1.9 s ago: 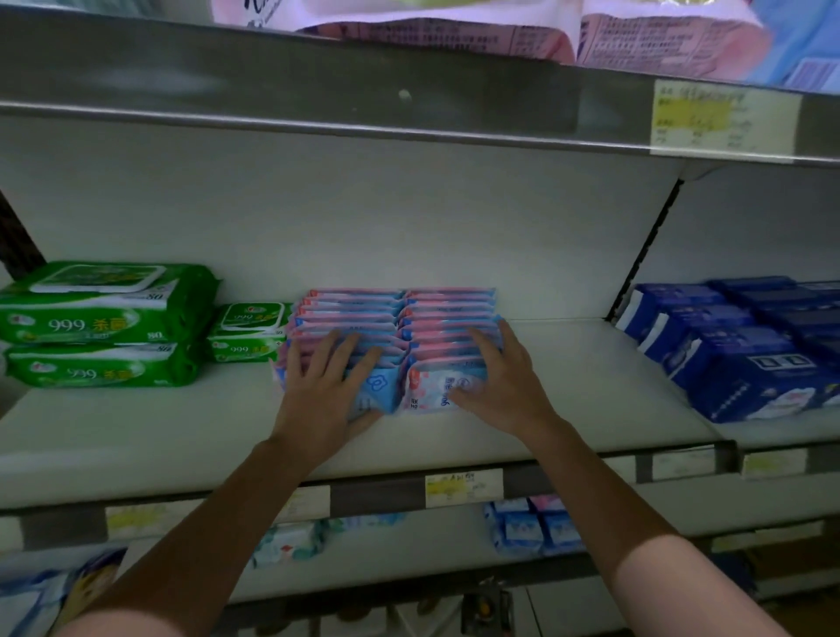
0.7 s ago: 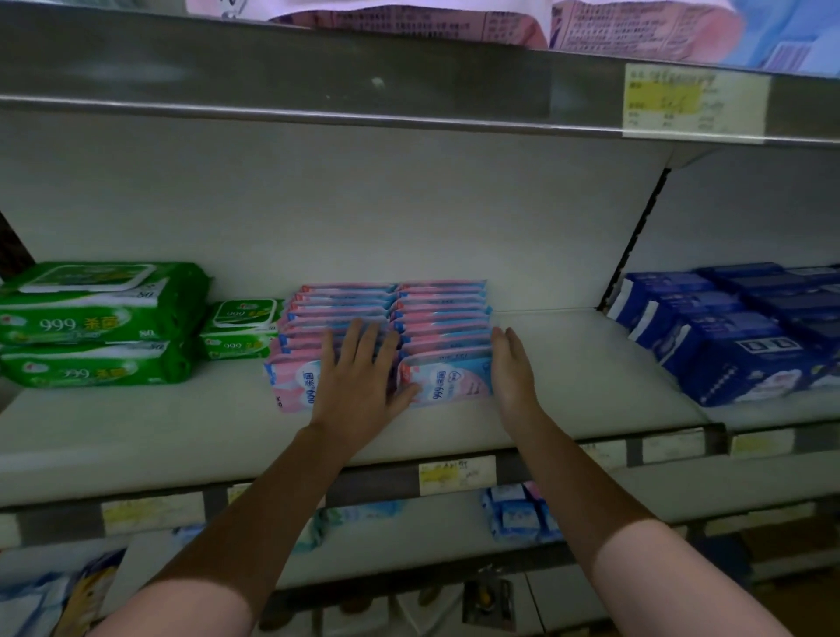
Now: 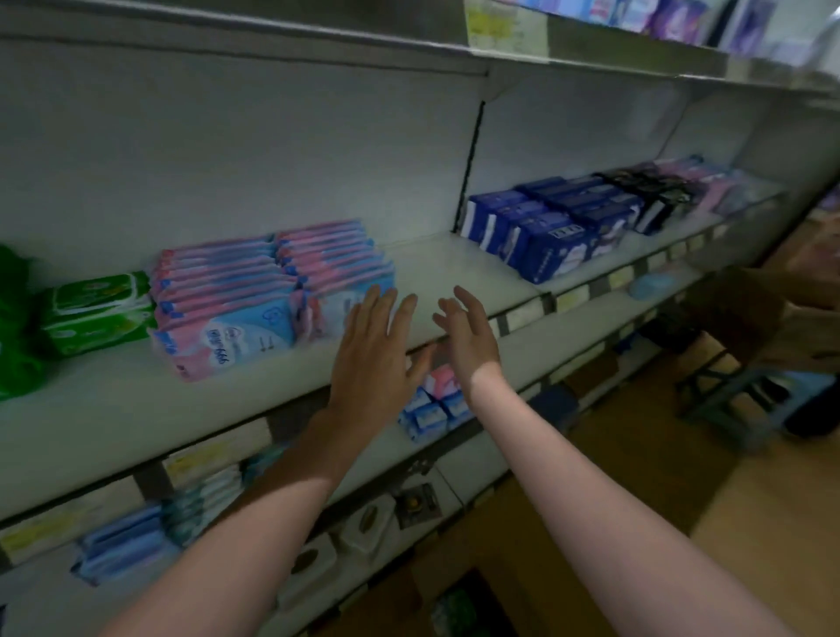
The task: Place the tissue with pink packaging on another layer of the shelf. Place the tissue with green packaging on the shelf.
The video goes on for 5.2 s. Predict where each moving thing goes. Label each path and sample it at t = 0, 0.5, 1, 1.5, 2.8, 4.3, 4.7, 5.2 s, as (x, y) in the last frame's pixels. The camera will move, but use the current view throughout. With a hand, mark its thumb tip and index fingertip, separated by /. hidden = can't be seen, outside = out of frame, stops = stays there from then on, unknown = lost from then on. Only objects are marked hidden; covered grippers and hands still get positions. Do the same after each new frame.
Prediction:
small green wet wipes pack: hidden hidden hidden (472, 628) (464, 617) (459, 568) stops
left hand: (430, 346)/(408, 304) (548, 453)/(530, 407) (527, 553)/(509, 518) (477, 588)/(470, 562) (461, 607)/(469, 602) (450, 557)/(450, 554) stops
right hand: (449, 305)/(451, 288) (577, 440)/(563, 426) (561, 555)/(550, 544) (504, 591)/(494, 581) (479, 635)/(477, 618) (481, 583)/(471, 582) (468, 624)/(475, 617) (467, 606)/(464, 608)

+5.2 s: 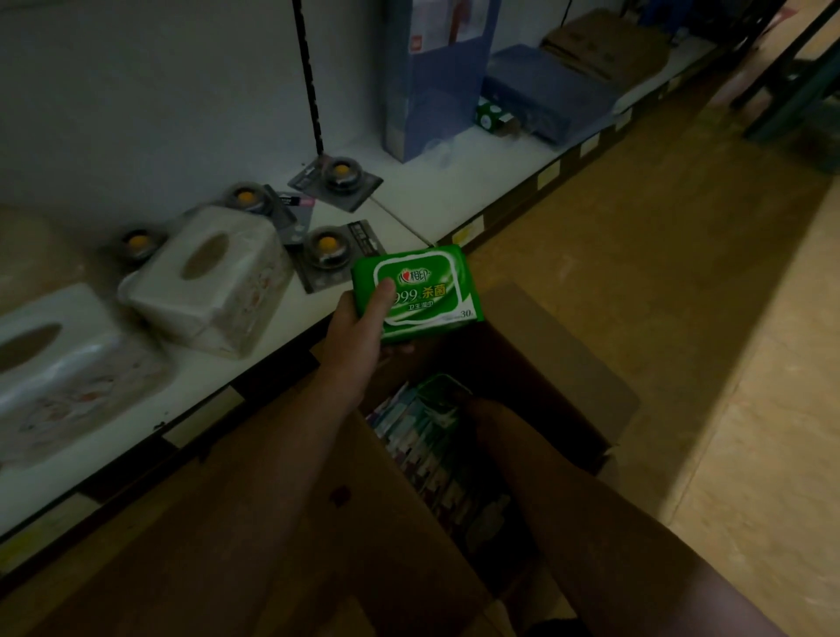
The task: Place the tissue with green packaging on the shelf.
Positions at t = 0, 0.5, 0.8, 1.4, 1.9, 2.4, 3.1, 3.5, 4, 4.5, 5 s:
small green wet wipes pack: (417, 293) (416, 291) (420, 286) (433, 291) (443, 287) (431, 271) hidden hidden hidden hidden hidden
small green wet wipes pack: (444, 398) (455, 394) (468, 394) (451, 385) (456, 380) (450, 363) hidden hidden hidden hidden hidden
left hand: (386, 283)/(385, 285) (387, 279)/(384, 283) (388, 274)/(387, 280) (409, 284)/(398, 279) (415, 279)/(400, 272) (398, 261)/(373, 237) unknown
right hand: (454, 395)/(449, 402) (451, 376)/(470, 375) (485, 374)/(493, 336) (458, 341)/(477, 314) (474, 297)/(493, 266) (482, 272)/(471, 269) unknown

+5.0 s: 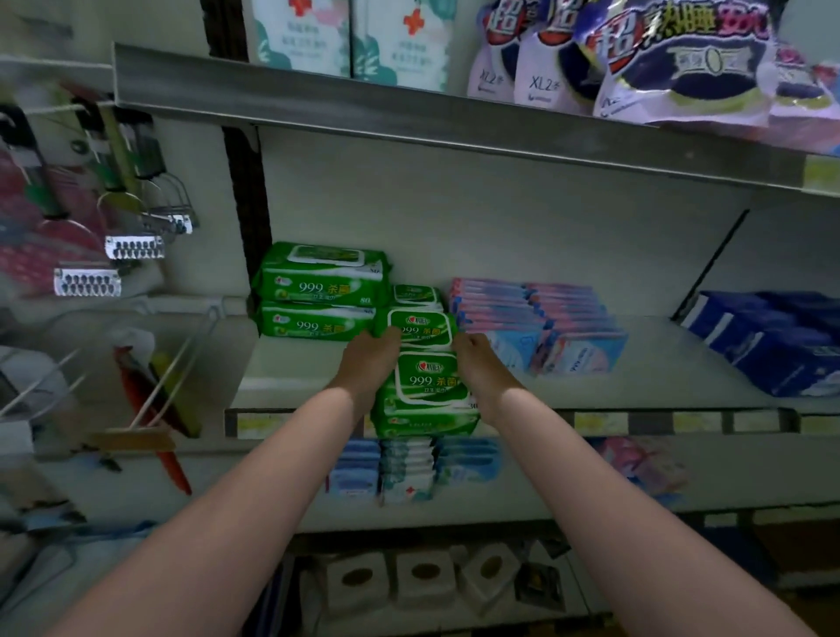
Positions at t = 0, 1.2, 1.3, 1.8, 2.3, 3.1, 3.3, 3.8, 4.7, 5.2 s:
small green wet wipes pack: (427, 390) (423, 381) (423, 380) (425, 382) (424, 368) (415, 364) stops
left hand: (397, 327)/(395, 336) (398, 328)/(393, 327) (396, 332)/(384, 320) (419, 344)/(411, 324) (436, 350)/(424, 346) (520, 344)/(525, 308) (518, 344)/(532, 314) (513, 345)/(528, 313) (568, 341)/(548, 301) (555, 341)/(536, 306)
right hand: (457, 333)/(448, 339) (451, 334)/(441, 351) (452, 329)/(442, 349) (430, 372)/(441, 365) (428, 363)/(438, 349) (562, 366)/(558, 331) (555, 367)/(559, 322) (548, 354)/(554, 315) (568, 347)/(584, 305) (563, 354)/(587, 311)

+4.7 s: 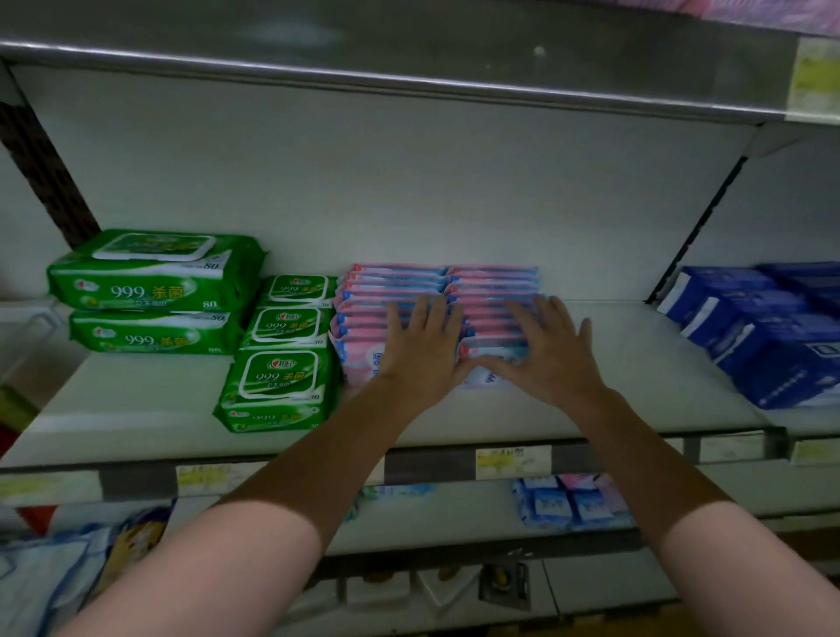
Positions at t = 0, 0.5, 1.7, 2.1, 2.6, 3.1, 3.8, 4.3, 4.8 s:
left hand: (476, 351)/(455, 295) (463, 349)/(445, 301) (380, 363)/(361, 312) (353, 381)/(333, 323) (356, 372)/(336, 313) (446, 507)/(437, 417) outside outside outside
right hand: (479, 357)/(510, 298) (479, 364)/(518, 303) (418, 385)/(423, 340) (402, 392)/(395, 339) (392, 366)/(407, 320) (529, 531)/(544, 478) outside outside outside

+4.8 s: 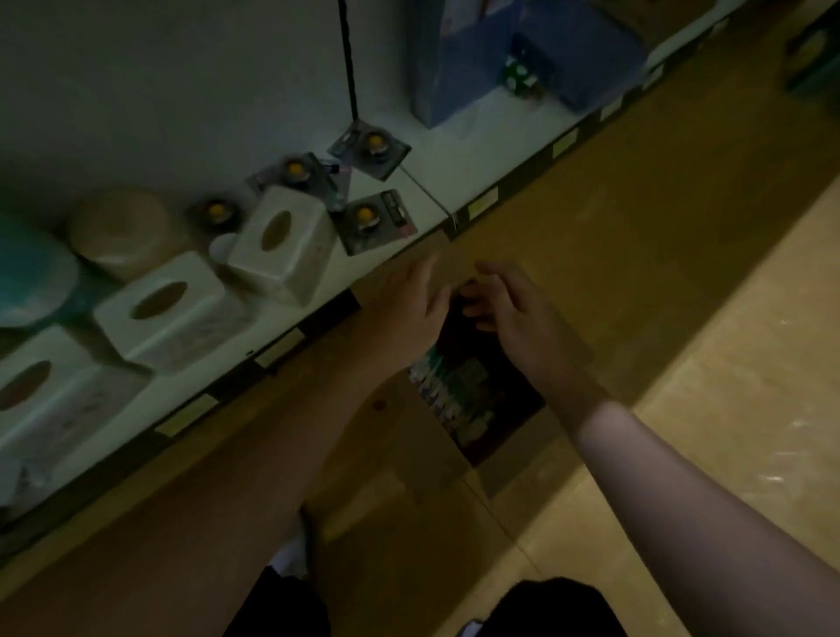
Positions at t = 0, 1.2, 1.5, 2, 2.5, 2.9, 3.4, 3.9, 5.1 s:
white and teal wipes packs with red cross: hidden hidden hidden hidden hidden (476, 366) (450, 312) (441, 318) (475, 296)
left hand: (448, 281)/(436, 243) (446, 353)/(452, 347) (445, 353)/(449, 349) (446, 354)/(449, 350) (443, 353)/(446, 351) (470, 391)/(473, 338) (461, 329)/(443, 294) (449, 334)/(433, 297) (457, 268)/(449, 228)
right hand: (493, 274)/(473, 265) (471, 394)/(474, 395) (464, 400)/(463, 390) (461, 393)/(458, 383) (469, 394)/(466, 385) (493, 347)/(489, 339) (480, 357)/(475, 349) (476, 378)/(477, 360) (489, 264)/(512, 244)

